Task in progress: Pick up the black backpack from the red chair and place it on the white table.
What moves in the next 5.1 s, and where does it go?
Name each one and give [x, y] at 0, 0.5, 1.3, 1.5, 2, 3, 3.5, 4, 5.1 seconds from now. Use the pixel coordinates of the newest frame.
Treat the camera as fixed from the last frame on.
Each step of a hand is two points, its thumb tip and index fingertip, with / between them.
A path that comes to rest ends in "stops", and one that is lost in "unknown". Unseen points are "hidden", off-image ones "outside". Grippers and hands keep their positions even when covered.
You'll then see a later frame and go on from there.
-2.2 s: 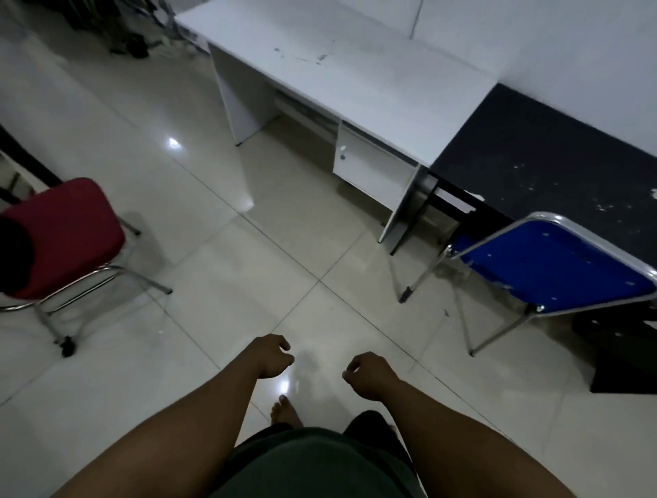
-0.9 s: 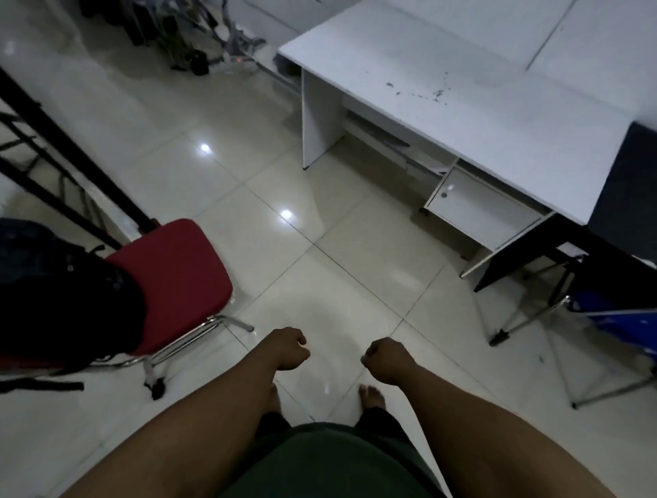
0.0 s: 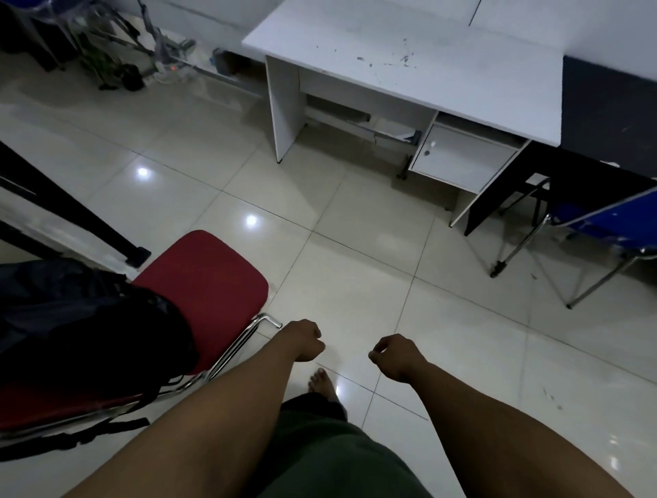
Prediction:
black backpack: [84, 331] [84, 331] [84, 331] [94, 320] [96, 318] [116, 328] [128, 315] [133, 319] [179, 319]
left hand: [322, 343]/[318, 333] [259, 422]/[260, 401] [95, 382]/[112, 370] [77, 371]/[91, 364] [25, 334]/[41, 335] outside outside [5, 257]/[37, 236] [84, 262]/[91, 257]
right hand: [371, 351]/[375, 353] [312, 413]/[320, 413] [121, 405]/[134, 407] [117, 400]/[128, 404] [55, 404]/[77, 402] outside/[6, 365] [35, 351]/[45, 364] [57, 319]/[78, 323] [118, 311]/[162, 295]

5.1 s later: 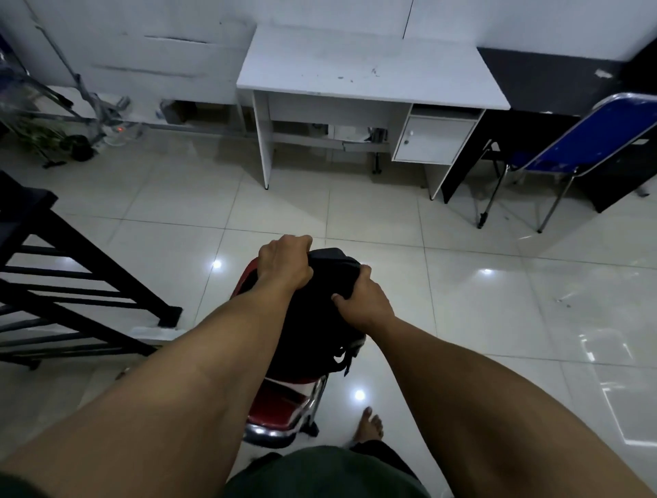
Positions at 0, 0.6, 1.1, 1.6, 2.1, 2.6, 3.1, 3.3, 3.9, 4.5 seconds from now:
black backpack: [316, 318] [394, 284] [438, 246] [459, 206] [483, 163] [492, 98] [494, 41] [494, 37] [504, 10] [488, 14]
left hand: [294, 265]/[300, 258] [397, 217]/[391, 219] [440, 155]/[430, 165] [441, 169]/[444, 158] [471, 113]/[475, 109] [484, 43]/[490, 34] outside outside outside outside
right hand: [335, 295]/[357, 273] [383, 240]/[401, 220] [472, 202]/[463, 199] [502, 172]/[485, 164] [524, 125]/[508, 116] [539, 49]/[524, 43] outside outside outside outside

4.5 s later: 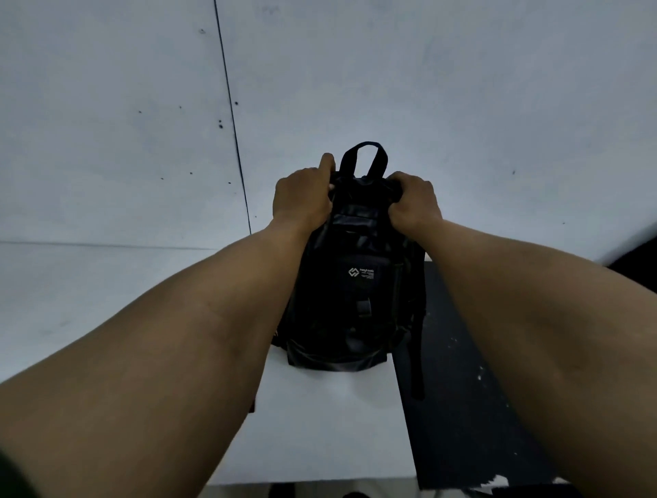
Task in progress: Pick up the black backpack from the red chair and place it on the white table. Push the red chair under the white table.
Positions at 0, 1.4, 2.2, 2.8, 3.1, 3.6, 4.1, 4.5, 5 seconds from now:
black backpack: [351, 277] [333, 249] [336, 231] stops
left hand: [321, 187]/[323, 172] [313, 150]/[313, 141] [332, 318]/[326, 316] outside outside outside outside outside unknown
right hand: [401, 206]/[383, 190] [363, 156]/[368, 142] [344, 319]/[348, 316] outside outside outside outside outside unknown

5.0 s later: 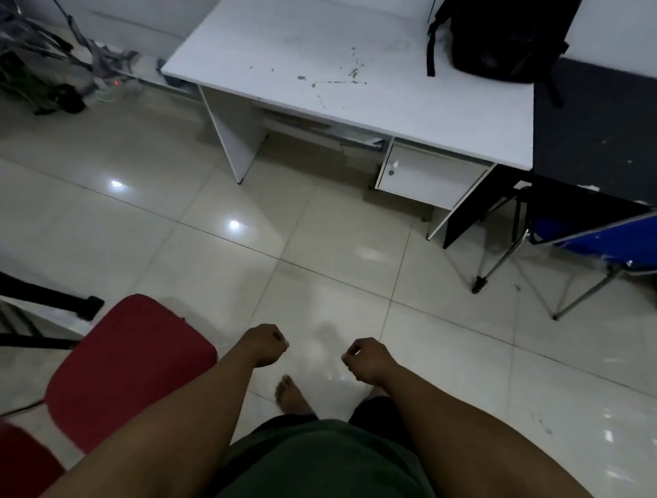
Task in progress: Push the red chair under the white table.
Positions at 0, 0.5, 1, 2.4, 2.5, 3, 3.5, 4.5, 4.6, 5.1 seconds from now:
red chair with metal frame: [128, 370] [128, 370] [128, 370] [128, 370] [128, 370] [144, 373] [148, 368] [156, 369] stops
left hand: [287, 342]/[281, 343] [274, 409]/[272, 406] outside outside outside outside outside outside outside outside
right hand: [342, 357]/[347, 361] [335, 423]/[339, 428] outside outside outside outside outside outside outside outside

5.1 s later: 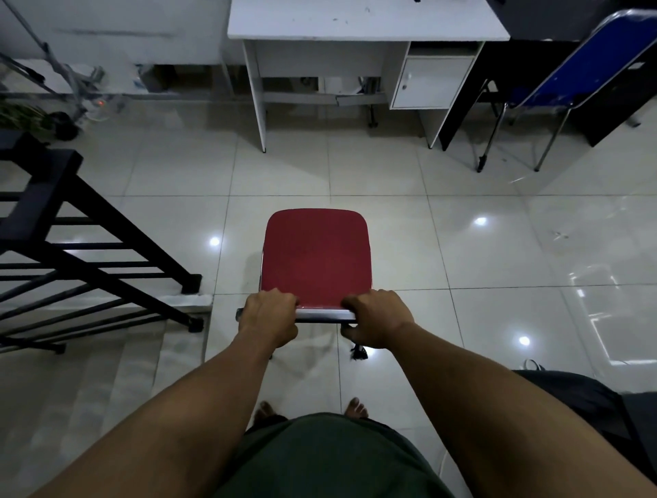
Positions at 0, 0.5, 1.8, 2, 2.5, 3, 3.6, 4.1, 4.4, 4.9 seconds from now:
red chair with metal frame: [316, 263] [316, 253] [314, 209] [315, 197] [320, 171] [322, 145] [323, 123] [323, 99] [324, 85] [332, 65]
left hand: [287, 321]/[291, 309] [295, 308]/[305, 294] [296, 246]/[301, 238] [297, 229]/[302, 222] [305, 195]/[310, 188] [311, 167]/[313, 162] [312, 137]/[314, 134] [315, 108]/[315, 105] [312, 95]/[314, 93] [325, 75]/[327, 73]
right hand: [344, 322]/[346, 312] [356, 306]/[347, 299] [345, 249]/[346, 243] [346, 232]/[345, 226] [348, 198]/[347, 192] [350, 169]/[349, 164] [347, 142]/[349, 137] [345, 111]/[346, 108] [344, 99]/[344, 95] [355, 76]/[354, 73]

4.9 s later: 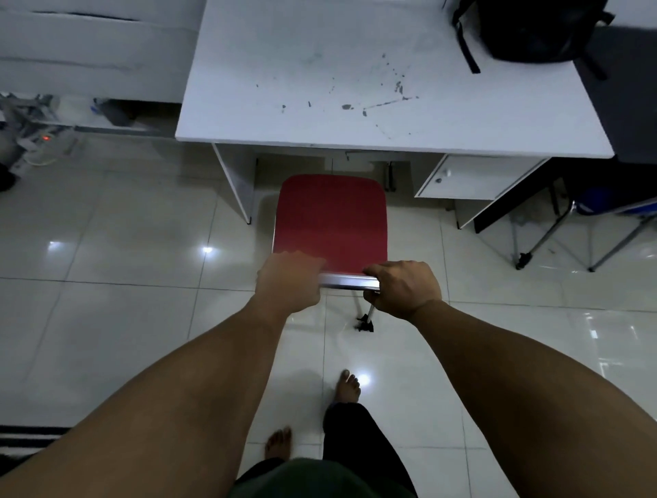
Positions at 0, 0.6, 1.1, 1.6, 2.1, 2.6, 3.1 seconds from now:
red chair with metal frame: [332, 229] [347, 186] [340, 155] [348, 142] [353, 139] [355, 139] [352, 144]
left hand: [315, 285]/[319, 271] [331, 237]/[335, 224] [327, 191]/[329, 179] [324, 158]/[328, 148] [326, 144]/[330, 136] [325, 144]/[331, 136] [324, 149]/[332, 141]
right hand: [366, 289]/[367, 273] [378, 238]/[379, 226] [367, 193]/[367, 182] [361, 161]/[362, 150] [366, 148]/[367, 137] [366, 149]/[368, 138] [377, 147]/[369, 142]

